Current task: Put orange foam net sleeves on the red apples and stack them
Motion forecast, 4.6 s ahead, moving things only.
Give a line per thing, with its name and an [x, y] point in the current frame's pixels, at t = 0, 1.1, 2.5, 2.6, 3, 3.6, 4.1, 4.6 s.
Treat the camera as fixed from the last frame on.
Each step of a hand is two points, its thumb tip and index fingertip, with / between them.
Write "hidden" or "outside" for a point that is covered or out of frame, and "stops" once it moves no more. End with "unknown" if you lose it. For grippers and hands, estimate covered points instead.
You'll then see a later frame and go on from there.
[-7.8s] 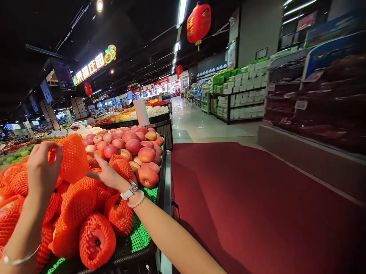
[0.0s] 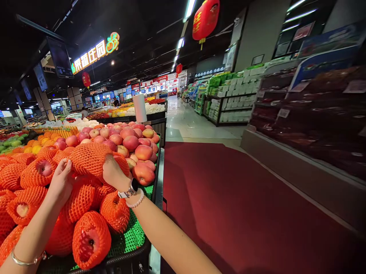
orange foam net sleeve: [91, 160] [83, 161] [78, 167] [77, 167] [81, 163] [83, 165] [78, 165] [79, 165]
left hand: [76, 160]/[72, 163] [75, 157]/[68, 153] [63, 156]/[63, 160] [61, 155]/[62, 160] [58, 156]/[58, 163] [68, 158]/[69, 162] [56, 156]/[55, 160] [60, 157]/[59, 159]

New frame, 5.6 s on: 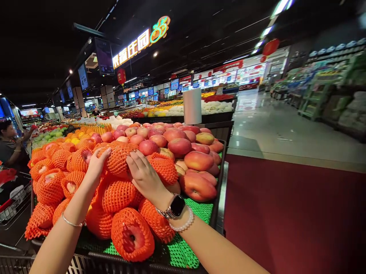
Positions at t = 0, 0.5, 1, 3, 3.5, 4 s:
orange foam net sleeve: [119, 159] [118, 158] [103, 148] [107, 163] [107, 163] hidden
left hand: [111, 148]/[110, 149] [108, 147]/[111, 148] [92, 140]/[90, 139] unknown
right hand: [135, 171]/[118, 158] [130, 164]/[124, 152] [136, 152]/[133, 139] [136, 154]/[129, 146] [139, 152]/[131, 151] [150, 159]/[139, 138]

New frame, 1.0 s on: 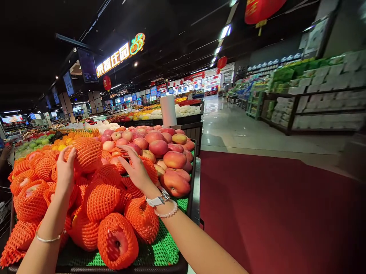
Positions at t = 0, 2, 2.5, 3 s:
orange foam net sleeve: [86, 155] [91, 169] [91, 169] hidden
right hand: [118, 157]/[115, 144] [117, 158]/[111, 151] [120, 157]/[113, 156] [128, 163]/[119, 143]

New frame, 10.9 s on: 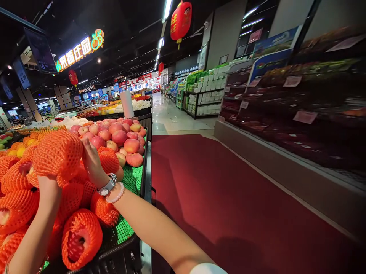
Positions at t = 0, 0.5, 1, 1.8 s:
orange foam net sleeve: [58, 155] [45, 154] [41, 153] [34, 152]
left hand: [66, 161]/[59, 150] [48, 150]/[44, 140] unknown
right hand: [80, 139]/[71, 145] [73, 145]/[71, 147] [73, 145]/[71, 147] [62, 155]/[61, 159]

